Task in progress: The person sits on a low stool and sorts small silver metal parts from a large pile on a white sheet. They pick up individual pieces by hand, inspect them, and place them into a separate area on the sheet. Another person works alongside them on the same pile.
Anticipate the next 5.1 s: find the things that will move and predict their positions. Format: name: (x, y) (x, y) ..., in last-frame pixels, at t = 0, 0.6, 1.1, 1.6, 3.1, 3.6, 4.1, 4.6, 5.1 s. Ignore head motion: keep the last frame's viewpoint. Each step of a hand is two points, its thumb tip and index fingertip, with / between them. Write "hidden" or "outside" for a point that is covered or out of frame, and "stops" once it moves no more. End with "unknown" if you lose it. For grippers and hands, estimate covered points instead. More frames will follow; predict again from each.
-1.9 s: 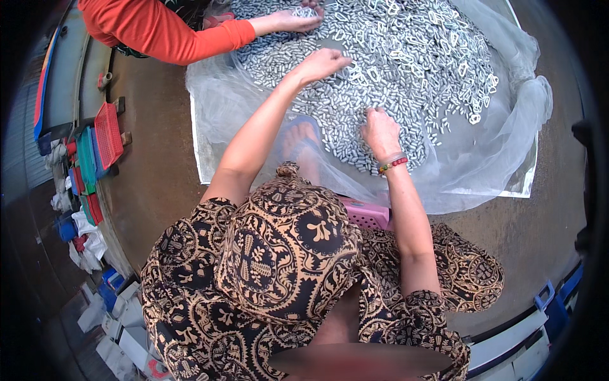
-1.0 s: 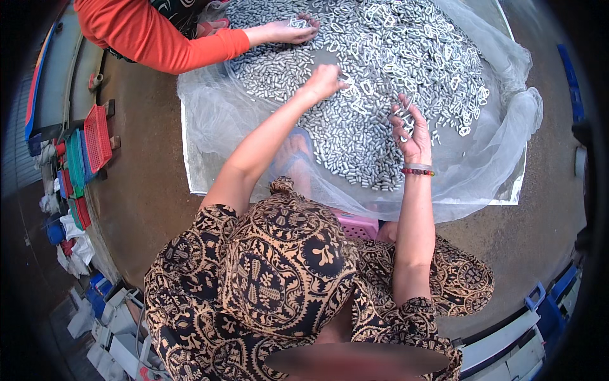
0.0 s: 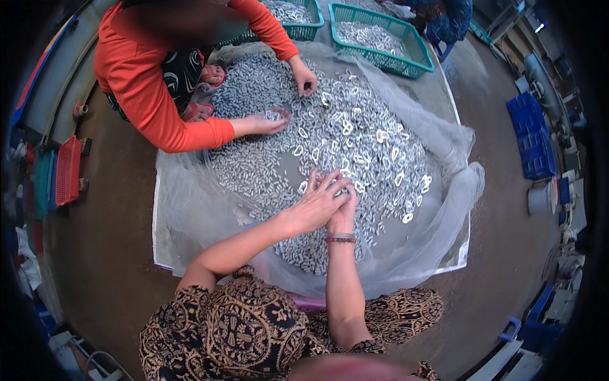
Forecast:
bunch of silver metal buckles: (340, 193) (373, 36) hidden hidden hidden hidden hidden hidden hidden
bunch of silver metal buckles: hidden hidden hidden (315, 196) (332, 189) (361, 185) (340, 184) (369, 186) (334, 193)
bunch of silver metal buckles: hidden hidden (306, 188) (283, 175) (256, 177) (299, 180) (291, 188) (301, 180) (285, 186)
left hand: (331, 205)/(346, 193) (289, 192)/(294, 184) (311, 195)/(311, 185) (287, 182)/(289, 177) (268, 176)/(265, 172) (292, 178)/(308, 172) (296, 193)/(293, 189) (308, 178)/(308, 178) (294, 172)/(298, 185)
right hand: (348, 184)/(336, 175) (389, 57)/(381, 54) (358, 183)/(353, 177) (310, 203)/(309, 200) (321, 187)/(322, 184) (368, 181)/(363, 172) (349, 172)/(343, 158) (362, 173)/(364, 169) (330, 195)/(330, 186)

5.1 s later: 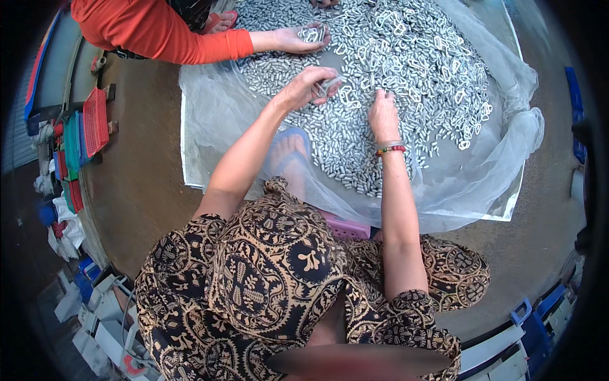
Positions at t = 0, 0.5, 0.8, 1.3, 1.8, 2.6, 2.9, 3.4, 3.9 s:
bunch of silver metal buckles: (383, 103) (407, 113) (403, 109) (375, 106) (418, 100) (378, 105) (412, 99) (420, 96) (376, 106)
bunch of silver metal buckles: (324, 88) (331, 94) (330, 85) (334, 93) (335, 86) (333, 89) (338, 75) (359, 85) (311, 83)
left hand: (334, 72)/(340, 88) (342, 100)/(333, 92) (343, 89)/(335, 86) (348, 105)/(340, 95) (352, 95)/(347, 95) (345, 98)/(341, 90) (348, 59)/(353, 63) (372, 93)/(370, 86) (321, 87)/(320, 84)
right hand: (378, 104)/(378, 94) (399, 97)/(400, 110) (401, 91)/(396, 93) (364, 104)/(372, 102) (416, 78)/(408, 79) (365, 101)/(368, 98) (418, 82)/(410, 85) (405, 84)/(411, 75) (368, 107)/(370, 106)

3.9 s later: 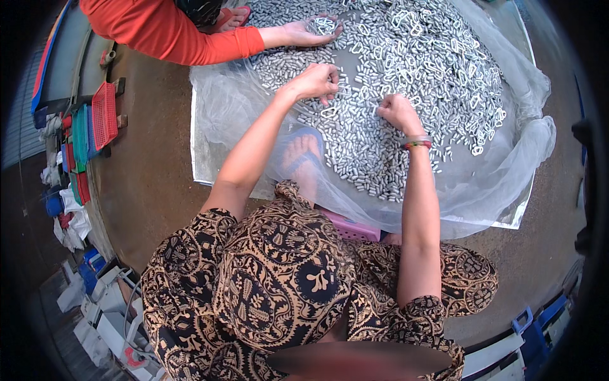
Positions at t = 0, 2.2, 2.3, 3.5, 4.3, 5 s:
bunch of silver metal buckles: (391, 109) (450, 124) (453, 125) (424, 106) (419, 111) (408, 104)
bunch of silver metal buckles: (326, 83) (379, 90) (381, 88) (358, 71) (372, 70) (378, 67)
left hand: (336, 88)/(335, 84) (391, 100)/(385, 90) (392, 97)/(386, 89) (368, 56)/(374, 63) (389, 79)/(385, 78) (387, 44)/(391, 55)
right hand: (382, 109)/(384, 107) (458, 101)/(447, 107) (459, 102)/(449, 108) (434, 88)/(418, 84) (414, 94)/(416, 88) (420, 91)/(407, 81)

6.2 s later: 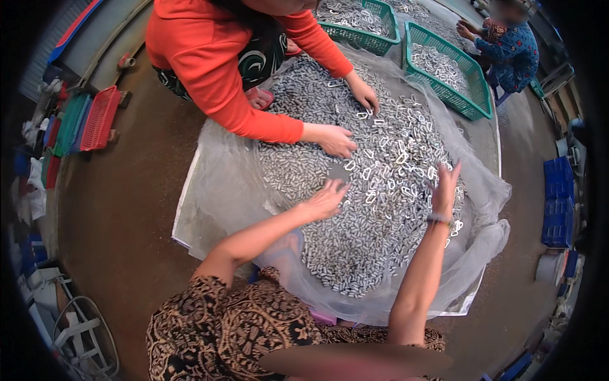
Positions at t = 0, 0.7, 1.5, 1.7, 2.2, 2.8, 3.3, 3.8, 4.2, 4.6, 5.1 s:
bunch of silver metal buckles: hidden hidden hidden hidden (363, 220) (395, 230) (397, 232) (402, 234) (368, 229) (403, 238) (373, 234)
bunch of silver metal buckles: hidden hidden hidden (355, 195) (347, 189) (346, 185) (341, 210) (340, 202) (342, 190) (333, 202) (347, 192)
left hand: (338, 209)/(348, 183) (356, 234)/(375, 205) (366, 202)/(367, 202) (362, 187)/(367, 192) (358, 196)/(349, 189) (355, 176)/(356, 181) (348, 220)/(346, 212) (346, 213)/(343, 204) (343, 183)/(354, 182) (343, 211)/(340, 201) (357, 194)/(353, 197)
right hand: (439, 163)/(460, 161) (363, 232)/(386, 219) (382, 211)/(376, 208) (374, 217)/(387, 198) (358, 218)/(358, 214) (398, 215)/(396, 209) (395, 225)/(397, 220) (409, 218)/(407, 210) (359, 221)/(365, 219) (413, 227)/(405, 233) (366, 226)/(373, 227)

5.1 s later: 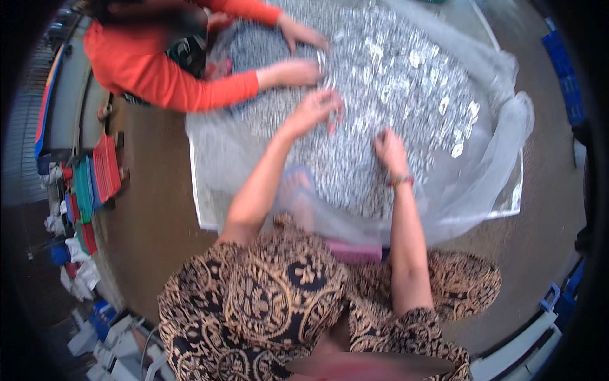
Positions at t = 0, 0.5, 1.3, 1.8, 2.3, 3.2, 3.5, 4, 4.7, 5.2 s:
bunch of silver metal buckles: (385, 145) (394, 130) (426, 143) (403, 146) (417, 146) (401, 127) (404, 123) (381, 130) (429, 124) (384, 135)
bunch of silver metal buckles: (327, 107) (338, 116) (350, 141) (351, 135) (362, 125) (329, 107) (315, 106) (326, 118) (340, 134) (349, 149)
left hand: (337, 104)/(337, 109) (351, 120)/(345, 115) (366, 132)/(357, 136) (361, 142)/(359, 138) (372, 133)/(370, 128) (344, 114)/(339, 102) (325, 89)/(327, 96) (340, 119)/(332, 116) (346, 138)/(350, 132) (350, 160)/(354, 149)
right hand: (373, 139)/(383, 137) (380, 126)/(389, 118) (430, 126)/(424, 124) (389, 143)/(392, 145) (404, 135)/(409, 134) (397, 111)/(388, 106) (408, 103)/(394, 107) (369, 128)/(376, 126) (437, 110)/(431, 110) (372, 130)/(376, 122)

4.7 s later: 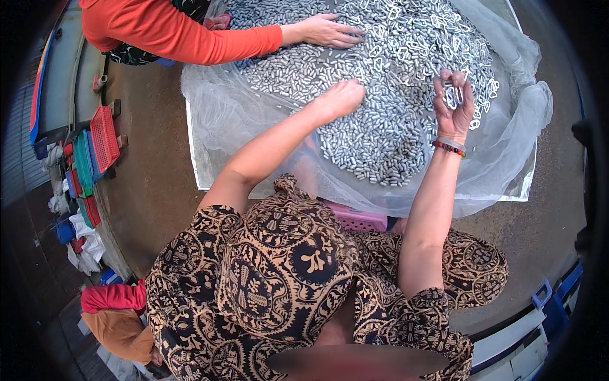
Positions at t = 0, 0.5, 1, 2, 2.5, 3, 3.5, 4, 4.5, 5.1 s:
bunch of silver metal buckles: (452, 96) (398, 100) (414, 98) (411, 87) (387, 71) (409, 110) (386, 105) (416, 101) (418, 99) (428, 92)
bunch of silver metal buckles: (350, 95) (360, 111) (313, 63) (346, 75) (328, 67) (339, 53) (325, 54) (328, 66) (354, 118) (323, 42)
left hand: (357, 100)/(361, 94) (361, 124)/(365, 112) (330, 74)/(323, 69) (359, 86)/(357, 73) (351, 59)/(348, 67) (352, 56)/(347, 51) (335, 36)/(340, 35) (341, 47)/(344, 57) (373, 112)/(380, 110) (333, 46)/(340, 34)
right hand: (462, 82)/(455, 81) (386, 94)/(391, 85) (393, 87)/(399, 95) (413, 66)/(404, 74) (378, 65)/(384, 59) (398, 100)/(392, 85) (374, 105)/(382, 97) (405, 83)/(403, 80) (409, 80)/(407, 84) (414, 79)/(416, 79)

